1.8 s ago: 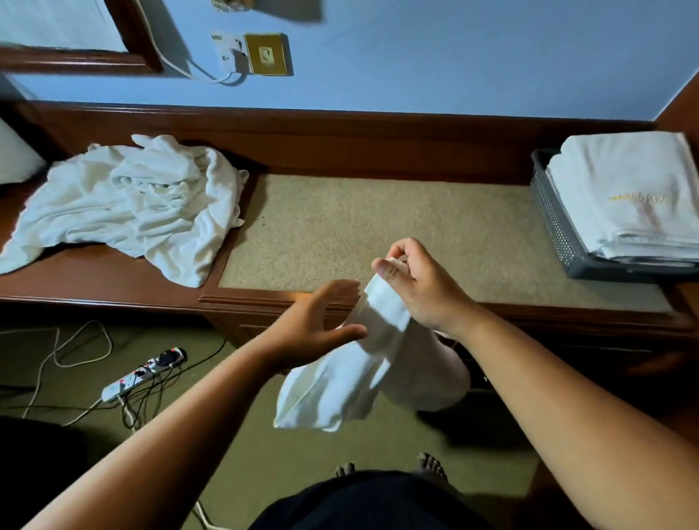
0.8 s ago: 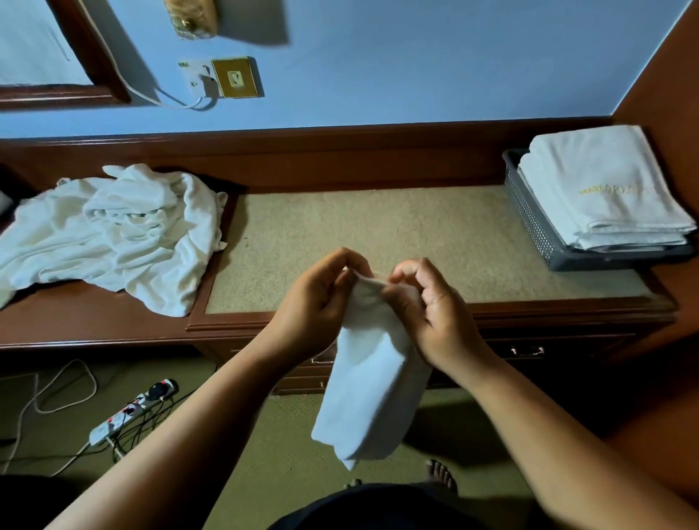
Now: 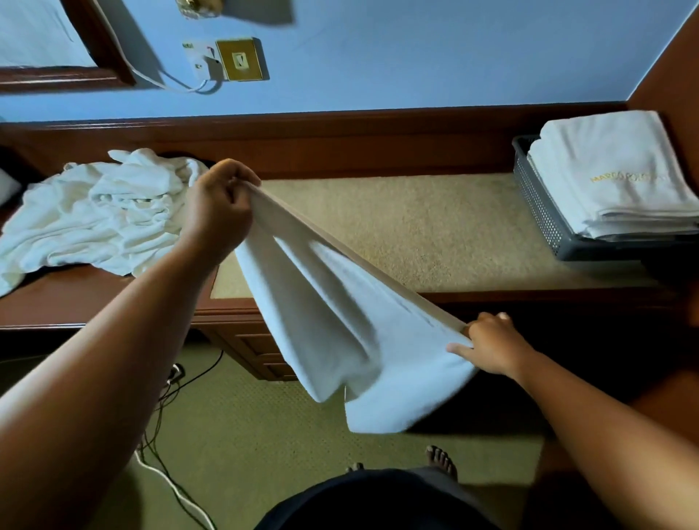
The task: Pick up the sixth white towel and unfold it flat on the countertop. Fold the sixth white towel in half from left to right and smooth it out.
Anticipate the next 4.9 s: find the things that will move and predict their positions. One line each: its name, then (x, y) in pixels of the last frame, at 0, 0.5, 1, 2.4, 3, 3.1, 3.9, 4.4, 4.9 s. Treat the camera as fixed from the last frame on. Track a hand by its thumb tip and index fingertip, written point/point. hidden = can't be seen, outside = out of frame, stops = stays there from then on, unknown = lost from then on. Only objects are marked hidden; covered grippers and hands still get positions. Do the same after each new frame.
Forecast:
white towel with gold lettering: (349, 322) (348, 316) (354, 334) (384, 232) (358, 214) (352, 212) (403, 231) (421, 252) (427, 264)
left hand: (235, 189)/(258, 184) (193, 227)/(196, 228) (214, 302)/(209, 290) (291, 279)/(261, 278) (267, 278)/(260, 283) (258, 286)/(249, 288) (399, 339)/(396, 335) (369, 334)/(360, 342) (366, 343)/(354, 351)
right hand: (447, 345)/(466, 342) (515, 317)/(515, 309) (526, 320)/(518, 307) (381, 260)/(367, 243) (284, 261)/(270, 250) (273, 266)/(248, 260) (418, 259)/(415, 260) (434, 324)/(440, 320) (429, 324)/(438, 329)

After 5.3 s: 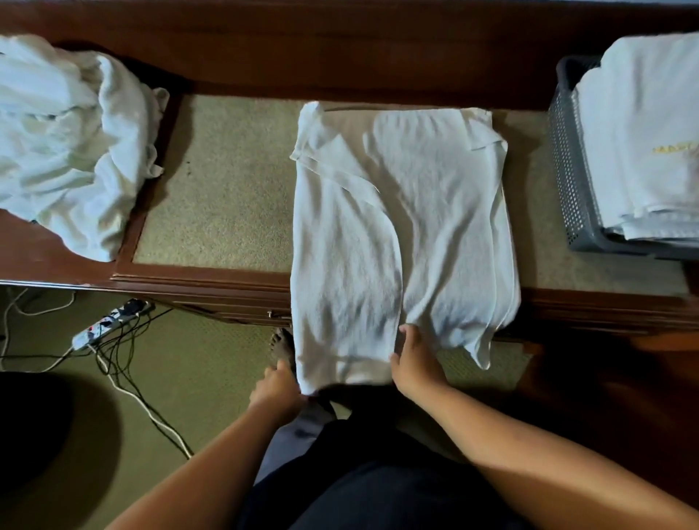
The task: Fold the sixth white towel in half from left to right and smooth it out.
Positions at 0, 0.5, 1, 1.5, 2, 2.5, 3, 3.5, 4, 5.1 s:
white towel with gold lettering: (402, 240) (402, 214) (400, 200) (388, 195) (400, 212) (421, 215) (420, 206) (418, 204) (434, 195) (361, 204)
left hand: (307, 396)/(285, 365) (330, 311)/(324, 276) (326, 205)/(322, 183) (342, 145)/(329, 120) (419, 288)/(408, 253) (486, 308)/(495, 273) (453, 276)/(465, 248) (454, 178)/(470, 160) (480, 137)/(501, 121) (326, 117)/(333, 112)
right hand: (392, 351)/(401, 332) (369, 306)/(366, 275) (354, 195)/(368, 175) (385, 151)/(396, 136) (493, 300)/(508, 277) (539, 300)/(552, 276) (507, 257)/(523, 229) (492, 172)/(514, 159) (492, 171)/(504, 182) (332, 269)/(338, 261)

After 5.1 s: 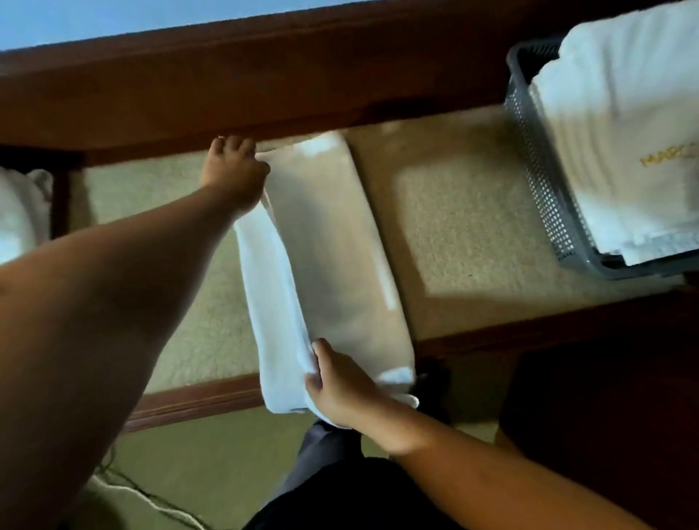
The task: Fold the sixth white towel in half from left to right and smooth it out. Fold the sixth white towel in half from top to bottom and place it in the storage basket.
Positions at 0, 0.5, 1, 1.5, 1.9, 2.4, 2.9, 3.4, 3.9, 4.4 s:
white towel with gold lettering: (322, 279) (314, 279) (323, 319) (321, 309) (314, 283) (310, 263) (311, 269) (319, 294) (357, 405) (373, 454)
left hand: (253, 182)/(260, 170) (295, 337)/(267, 332) (299, 428)/(292, 442) (296, 406)/(278, 389) (269, 286)/(244, 280) (252, 161)/(249, 162) (228, 186)/(205, 184) (311, 392)/(294, 390) (355, 520)/(332, 485) outside/(304, 498)
right hand: (307, 374)/(311, 356) (362, 410)/(348, 397) (397, 429)/(385, 389) (386, 406)/(371, 365) (338, 322)/(327, 284) (297, 226)/(287, 194) (331, 239)/(358, 201) (373, 370)/(382, 357) (427, 464)/(426, 449) (462, 527)/(451, 467)

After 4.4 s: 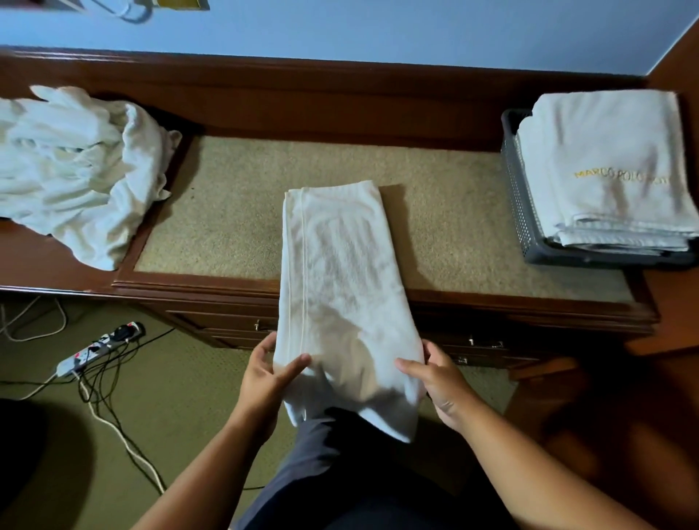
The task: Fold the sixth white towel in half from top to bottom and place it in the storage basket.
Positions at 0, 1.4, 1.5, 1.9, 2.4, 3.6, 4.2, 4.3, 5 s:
white towel with gold lettering: (345, 306) (336, 236) (336, 228) (337, 228) (336, 222) (340, 245) (340, 244) (342, 246) (339, 249)
left hand: (314, 361)/(287, 341) (314, 242)/(285, 234) (302, 220)/(296, 223) (296, 198)/(283, 199) (305, 260)/(297, 270) (305, 303)/(302, 307) (337, 258)/(321, 227) (324, 234)/(298, 208) (293, 192)/(280, 201)
right hand: (396, 365)/(400, 346) (365, 242)/(399, 223) (369, 218)/(396, 211) (370, 194)/(384, 193) (380, 243)/(389, 252) (390, 287)/(404, 303) (369, 257)/(388, 240) (369, 242)/(385, 223) (369, 190)/(383, 196)

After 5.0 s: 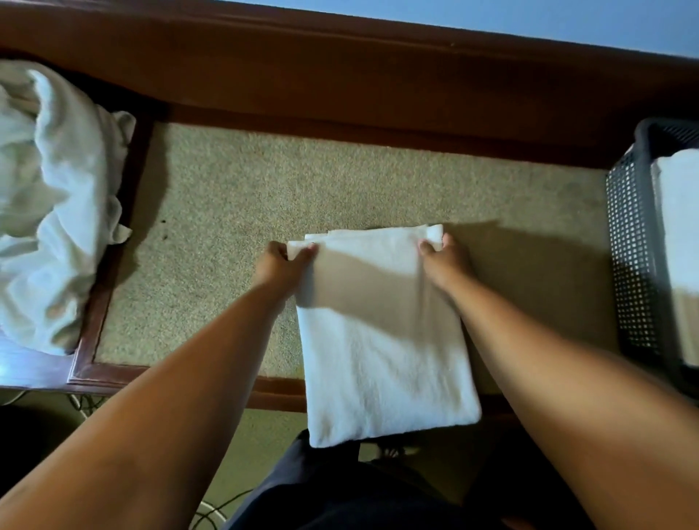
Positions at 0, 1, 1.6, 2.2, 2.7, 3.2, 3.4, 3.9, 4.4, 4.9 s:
white towel with gold lettering: (380, 333) (372, 247) (368, 252) (473, 228) outside (616, 222) (610, 216) (591, 217) (610, 220) (679, 194)
left hand: (314, 245)/(295, 255) (328, 348)/(310, 316) (322, 295)/(310, 306) (621, 283)/(582, 240) outside outside outside outside outside (554, 286)/(569, 227)
right hand: (423, 240)/(438, 240) (434, 342)/(443, 322) (423, 312)/(437, 325) outside outside outside outside outside outside outside

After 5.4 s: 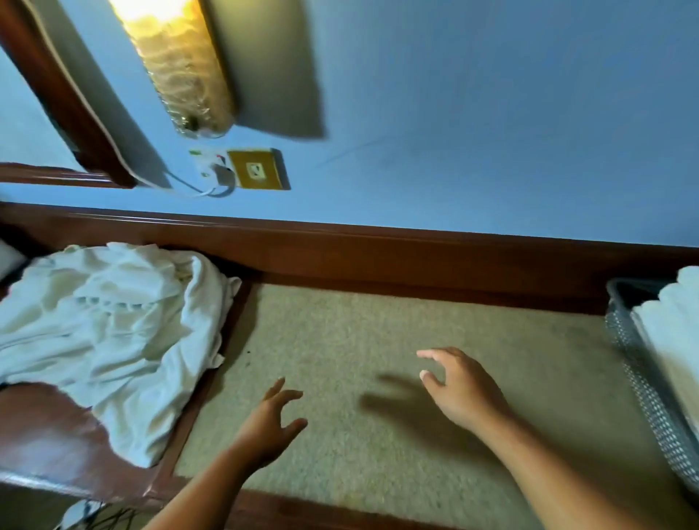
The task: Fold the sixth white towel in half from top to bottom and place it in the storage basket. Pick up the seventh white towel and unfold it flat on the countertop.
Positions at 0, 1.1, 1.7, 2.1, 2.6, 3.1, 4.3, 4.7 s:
left hand: (306, 420)/(303, 392) (54, 336)/(59, 312) outside unknown
right hand: (422, 371)/(416, 350) (151, 277)/(165, 269) unknown

